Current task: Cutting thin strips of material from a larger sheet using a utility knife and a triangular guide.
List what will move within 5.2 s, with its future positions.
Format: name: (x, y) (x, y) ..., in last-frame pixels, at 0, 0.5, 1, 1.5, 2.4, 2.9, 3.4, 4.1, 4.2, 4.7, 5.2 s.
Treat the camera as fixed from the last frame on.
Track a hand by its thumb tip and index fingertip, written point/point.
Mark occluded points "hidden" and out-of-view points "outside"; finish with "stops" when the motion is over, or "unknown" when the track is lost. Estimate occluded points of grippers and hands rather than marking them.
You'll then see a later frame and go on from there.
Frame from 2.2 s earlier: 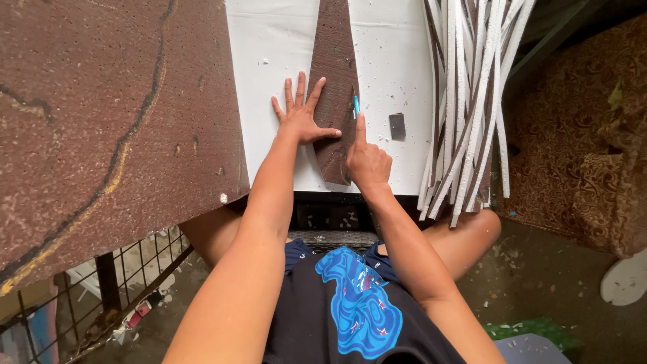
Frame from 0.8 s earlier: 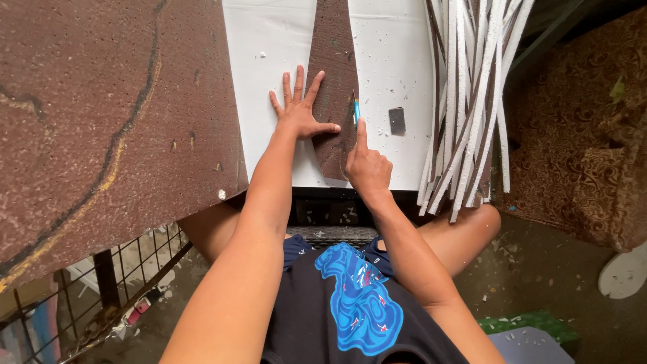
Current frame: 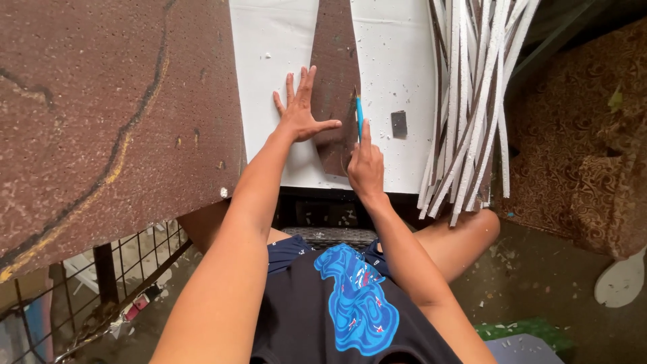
blue utility knife: (360, 114) (357, 93) (357, 93) (356, 100) (356, 108) (356, 116) (355, 125) (358, 123) (359, 123) (357, 123) (360, 128)
tapered brown foam piece: (335, 76) (332, 61) (334, 64) (334, 64) (334, 64) (334, 64) (334, 64) (331, 64) (331, 65) (331, 67) (332, 73)
left hand: (342, 125)/(313, 69) (341, 136)/(323, 74) (340, 136)/(322, 75) (341, 134)/(322, 74) (341, 135)/(322, 74) (341, 135)/(322, 74) (342, 135)/(322, 75) (337, 163)/(332, 112) (338, 164)/(333, 113) (339, 153)/(330, 105) (342, 148)/(329, 101)
right hand: (357, 147)/(367, 121) (352, 127)/(363, 100) (354, 129)/(362, 101) (350, 134)/(362, 107) (352, 143)/(362, 116) (352, 150)/(362, 124) (350, 157)/(360, 130) (356, 155)/(365, 128) (358, 154)/(366, 127) (356, 156)/(363, 127) (359, 160)/(367, 131)

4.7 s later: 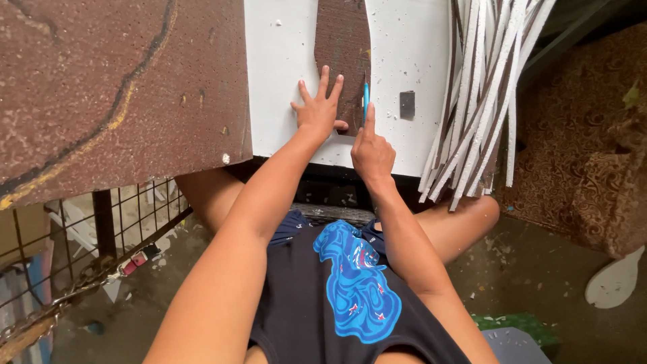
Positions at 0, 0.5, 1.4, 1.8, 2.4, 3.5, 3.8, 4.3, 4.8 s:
blue utility knife: (366, 98) (368, 104) (367, 116) (368, 123) (367, 131) (363, 146) (363, 151) (361, 162) (396, 156)
right hand: (362, 132)/(372, 103) (365, 137)/(375, 108) (363, 147)/(374, 120) (365, 154)/(374, 126) (364, 161)/(375, 134) (359, 175)/(371, 149) (357, 179)/(370, 153) (356, 190)/(368, 163) (391, 179)/(400, 162)

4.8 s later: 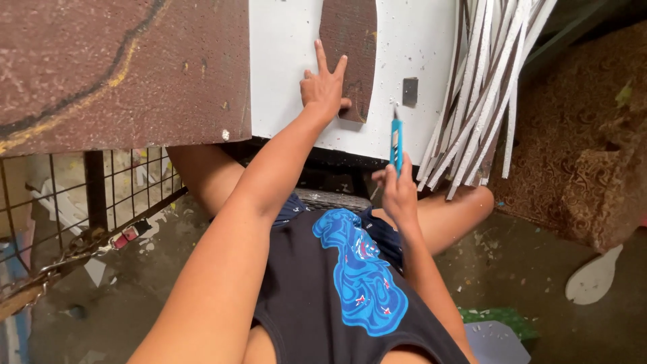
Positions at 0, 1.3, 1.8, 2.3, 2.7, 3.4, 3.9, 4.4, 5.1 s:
blue utility knife: (396, 143) (396, 105) (404, 55) outside outside outside outside outside outside
tapered brown foam piece: (349, 28) (352, 75) (356, 57) (350, 43) stops
left hand: (351, 105)/(344, 54) (333, 136)/(324, 104) (353, 85)/(338, 51) (351, 86)/(336, 49) (351, 85)/(335, 48) (351, 85)/(336, 48) (352, 83)/(339, 46) stops
right hand: (390, 166)/(400, 150) (393, 127)/(391, 119) (402, 80)/(402, 71) outside outside outside outside outside outside

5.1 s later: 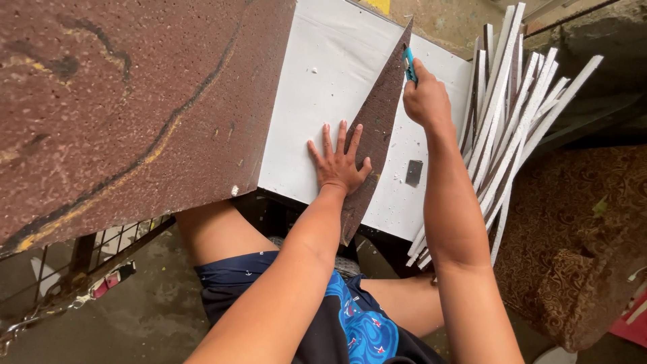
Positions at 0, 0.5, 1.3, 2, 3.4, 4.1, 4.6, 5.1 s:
blue utility knife: (409, 64) (406, 71) (403, 89) (400, 104) (392, 141) (401, 159) (424, 69) (415, 62)
right hand: (416, 84)/(417, 60) (409, 91)/(412, 68) (402, 112)/(407, 89) (395, 128)/(403, 104) (387, 166)/(395, 140) (401, 186)/(410, 158) (414, 91)/(427, 74) (411, 86)/(418, 67)

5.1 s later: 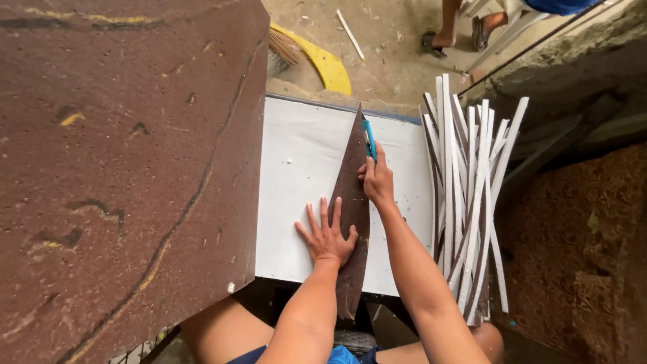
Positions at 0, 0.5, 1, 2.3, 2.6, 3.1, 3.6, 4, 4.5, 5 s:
blue utility knife: (369, 140) (368, 141) (368, 144) (368, 201) (373, 200) (370, 212) (374, 233) (378, 245) (376, 211) (379, 200)
tapered brown foam piece: (353, 204) (353, 204) (353, 204) (353, 204) (353, 204) (353, 204) (353, 204) (352, 211) (353, 192) (353, 190)
left hand: (352, 229)/(339, 199) (353, 229)/(340, 199) (353, 229)/(340, 199) (354, 229)/(340, 199) (353, 229)/(340, 199) (354, 228)/(339, 198) (356, 232)/(342, 202) (340, 268)/(335, 240) (352, 255)/(350, 222) (347, 263)/(344, 218)
right hand: (371, 159)/(373, 142) (369, 160)/(372, 143) (369, 162)/(372, 144) (367, 224)/(371, 203) (376, 218)/(375, 197) (372, 236)/(373, 216) (371, 257)/(375, 230) (375, 268)/(386, 242) (376, 234)/(379, 210) (380, 217)/(381, 199)

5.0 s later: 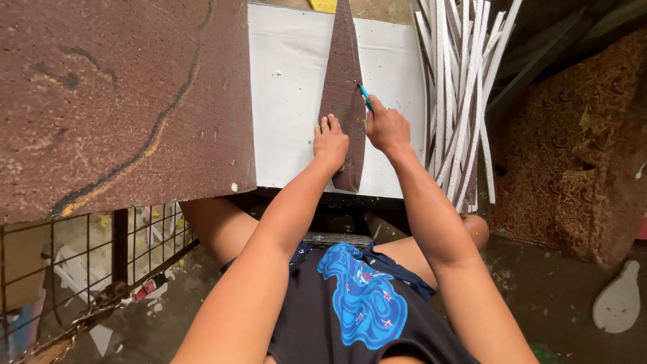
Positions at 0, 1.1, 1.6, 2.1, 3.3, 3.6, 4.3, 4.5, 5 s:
blue utility knife: (366, 97) (366, 117) (367, 130) (367, 138) (367, 178) (365, 191) (364, 225) (391, 185) (369, 84)
right hand: (368, 113)/(368, 98) (369, 134)/(369, 117) (367, 149)/(370, 131) (366, 156)/(369, 137) (366, 198)/(369, 179) (365, 209)/(369, 189) (369, 238)/(367, 220) (389, 206)/(399, 180) (373, 100)/(374, 89)

